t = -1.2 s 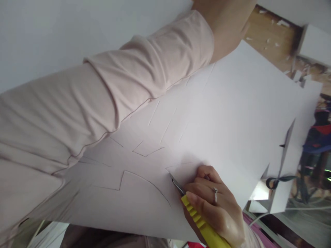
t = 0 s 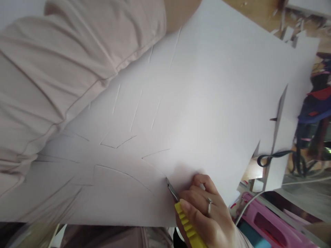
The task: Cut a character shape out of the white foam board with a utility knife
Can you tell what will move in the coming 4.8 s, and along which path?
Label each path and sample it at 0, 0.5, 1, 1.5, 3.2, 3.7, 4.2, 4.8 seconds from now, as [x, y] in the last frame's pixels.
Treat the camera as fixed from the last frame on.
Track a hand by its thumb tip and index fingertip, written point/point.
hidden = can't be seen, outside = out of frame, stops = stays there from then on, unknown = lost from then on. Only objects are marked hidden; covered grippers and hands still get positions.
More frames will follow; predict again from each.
yellow utility knife: [187, 225] [190, 233] outside [162, 232] [193, 227] outside [167, 215] [163, 204]
right hand: [185, 198]/[186, 218] [189, 207]/[184, 221] [203, 229]/outside [142, 204]/[140, 189] [185, 196]/[186, 218] [189, 220]/outside [149, 186]/[150, 187] [144, 187]/[153, 190]

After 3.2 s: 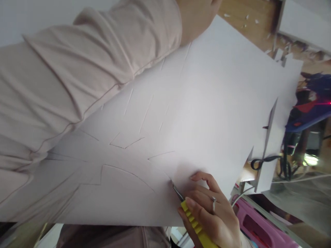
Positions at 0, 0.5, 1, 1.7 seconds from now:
yellow utility knife: [195, 225] [219, 242] [176, 211] [172, 202]
right hand: [187, 196]/[188, 216] [193, 217]/[202, 243] [157, 185]/[159, 187] [153, 186]/[161, 189]

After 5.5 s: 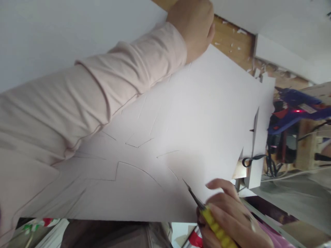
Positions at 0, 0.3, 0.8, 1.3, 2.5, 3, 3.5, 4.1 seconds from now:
yellow utility knife: [214, 225] [195, 217] [177, 214] [177, 218] hidden hidden hidden [226, 230]
large white foam board: [142, 114] [142, 114] [142, 114] [128, 119] [120, 136] [114, 116] [91, 109] [88, 125]
left hand: [213, 24]/[194, 24] [214, 18]/[200, 26] [223, 22]/[213, 20] [216, 23]/[207, 25] [220, 48]/[192, 42] outside outside outside
right hand: [204, 207]/[199, 210] [181, 187]/[184, 165] [171, 176]/[166, 165] [171, 177]/[166, 162] unknown

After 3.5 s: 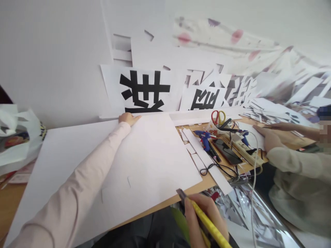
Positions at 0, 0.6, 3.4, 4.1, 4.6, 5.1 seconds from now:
yellow utility knife: [206, 222] [188, 208] hidden hidden [169, 208] [175, 199]
large white foam board: [111, 176] [109, 186] [139, 147] stops
left hand: [142, 117]/[134, 120] [144, 126]/[141, 124] [186, 151]/[185, 149] stops
right hand: [186, 194]/[187, 197] [172, 182]/[177, 182] unknown

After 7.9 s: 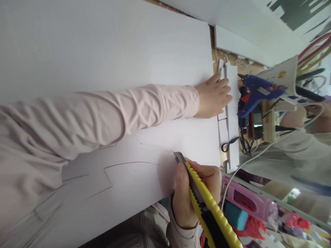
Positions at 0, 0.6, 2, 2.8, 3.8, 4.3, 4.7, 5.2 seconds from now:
yellow utility knife: [208, 205] [191, 206] [212, 201] [208, 192] [177, 174] [178, 174] stops
left hand: [222, 109]/[221, 99] [223, 108]/[221, 99] [222, 109]/[222, 98] [221, 111]/[220, 98] [222, 103]/[227, 99] [224, 104]/[217, 92] [222, 106]/[206, 87] [205, 110]/[194, 92]
right hand: [181, 160]/[187, 165] [179, 163]/[179, 164] [177, 194]/[179, 187] [180, 186]/[182, 181] [177, 172]/[187, 188] [181, 168]/[187, 187] [173, 170]/[187, 186] unknown

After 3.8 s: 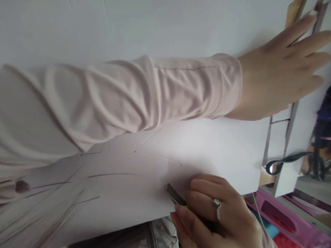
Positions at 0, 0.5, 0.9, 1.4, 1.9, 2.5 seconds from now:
left hand: [290, 92]/[302, 85] [295, 95]/[276, 73] [286, 99]/[255, 66] [245, 105]/[230, 76] [226, 111]/[221, 81] [166, 150]/[174, 139]
right hand: [180, 202]/[193, 228] [187, 198]/[194, 228] [175, 196]/[193, 225] unknown

